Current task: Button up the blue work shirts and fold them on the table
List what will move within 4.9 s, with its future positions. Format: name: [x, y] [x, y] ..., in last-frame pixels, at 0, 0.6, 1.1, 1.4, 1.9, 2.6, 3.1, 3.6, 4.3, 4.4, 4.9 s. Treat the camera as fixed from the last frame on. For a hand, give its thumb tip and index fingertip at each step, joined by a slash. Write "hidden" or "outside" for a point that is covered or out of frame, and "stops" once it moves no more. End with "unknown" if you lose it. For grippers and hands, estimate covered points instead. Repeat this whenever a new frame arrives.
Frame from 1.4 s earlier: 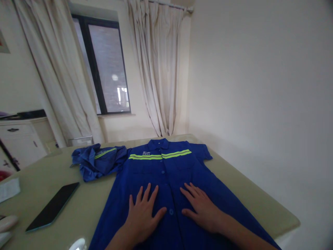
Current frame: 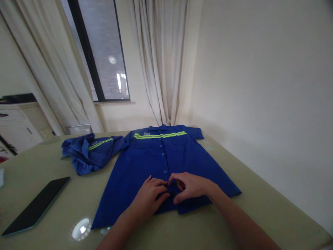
left hand: [167, 193]/[169, 192] [160, 179]/[162, 180] [164, 189]/[164, 186] [168, 199]/[165, 188] [166, 192]/[166, 186] [166, 186]/[166, 185] [166, 185]/[167, 185] [164, 185]/[168, 182] [166, 185]/[172, 186] [166, 185]/[172, 186] [166, 185]/[167, 186]
right hand: [179, 202]/[169, 186] [179, 173]/[177, 168] [173, 169]/[172, 167] [170, 174]/[170, 171] [171, 178]/[167, 174] [167, 180]/[166, 181] [167, 181]/[165, 182] [165, 190]/[165, 182] stops

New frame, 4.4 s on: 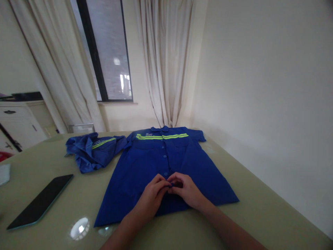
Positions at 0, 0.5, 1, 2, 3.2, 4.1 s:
blue work shirt with neon yellow stripes: [166, 161] [166, 162] [166, 161] [166, 162] [170, 166] [171, 170]
left hand: [167, 186]/[174, 188] [167, 186]/[168, 188] [165, 185]/[166, 184] [169, 194]/[167, 189] [180, 227]/[184, 225] [169, 189]/[170, 188]
right hand: [167, 191]/[167, 183] [168, 192]/[167, 184] [169, 192]/[169, 184] [170, 192]/[168, 187] [177, 184]/[176, 179] [176, 181]/[175, 172]

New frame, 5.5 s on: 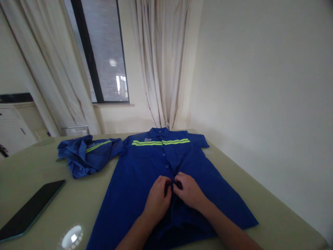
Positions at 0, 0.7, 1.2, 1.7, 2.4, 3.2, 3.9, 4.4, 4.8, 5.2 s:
left hand: [169, 187]/[173, 184] [168, 190]/[169, 191] [167, 191]/[172, 189] [166, 191]/[172, 190] [166, 187]/[171, 189] [165, 187]/[170, 190] [170, 184]/[168, 186] stops
right hand: [174, 185]/[176, 188] [175, 185]/[177, 187] [173, 188]/[172, 187] [174, 188]/[171, 187] [173, 185]/[173, 189] [172, 188]/[171, 189] [171, 187]/[170, 187] stops

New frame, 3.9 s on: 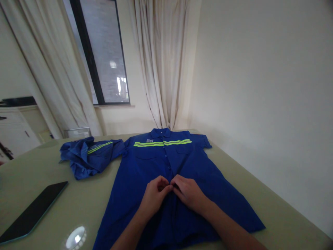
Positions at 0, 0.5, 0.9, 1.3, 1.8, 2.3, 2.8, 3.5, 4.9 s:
blue work shirt with neon yellow stripes: [170, 174] [170, 174] [170, 174] [170, 173] [172, 175] [173, 182] [173, 182] [173, 184] [172, 192]
left hand: [171, 185]/[170, 186] [171, 184]/[171, 187] [170, 184]/[168, 187] [167, 187]/[170, 185] [170, 191]/[172, 179] [170, 181]/[172, 181] [170, 177]/[173, 178] [172, 177]/[174, 172] [168, 193]/[169, 177]
right hand: [173, 187]/[172, 187] [173, 187]/[172, 187] [172, 185]/[171, 187] [170, 183]/[172, 185] [181, 184]/[174, 176] [180, 178]/[178, 177] [177, 176]/[173, 175] [175, 179]/[175, 178] [168, 170]/[170, 170]

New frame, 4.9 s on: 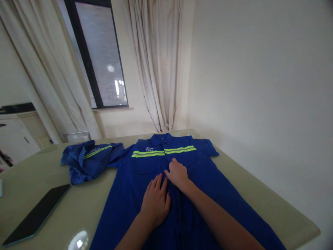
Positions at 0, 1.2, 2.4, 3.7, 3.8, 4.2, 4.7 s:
left hand: [166, 192]/[167, 177] [166, 170]/[168, 170] [165, 170]/[168, 169] [167, 168]/[169, 170] [167, 169]/[168, 170] [166, 170]/[168, 165] [166, 169]/[169, 168]

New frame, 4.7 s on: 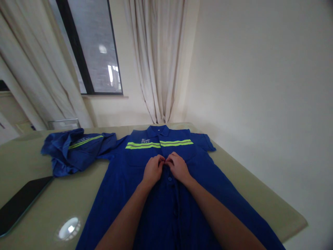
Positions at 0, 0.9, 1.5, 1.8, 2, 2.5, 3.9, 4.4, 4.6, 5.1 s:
blue work shirt with neon yellow stripes: [171, 186] [170, 186] [170, 192] [170, 201] [170, 202] [172, 203] stops
left hand: [162, 161]/[165, 161] [163, 162]/[164, 164] [164, 170]/[166, 162] [161, 171]/[163, 166] [161, 160]/[162, 160] [160, 159]/[161, 159] [162, 158]/[163, 159] [160, 157]/[161, 159] [159, 157]/[160, 157] [162, 158]/[163, 158]
right hand: [167, 162]/[166, 163] [169, 163]/[165, 161] [164, 157]/[166, 156] [166, 159]/[166, 158] [168, 157]/[167, 158] [164, 157]/[162, 158] [165, 158]/[164, 159] [167, 155]/[164, 153] [167, 157]/[163, 155] [165, 157]/[164, 157]

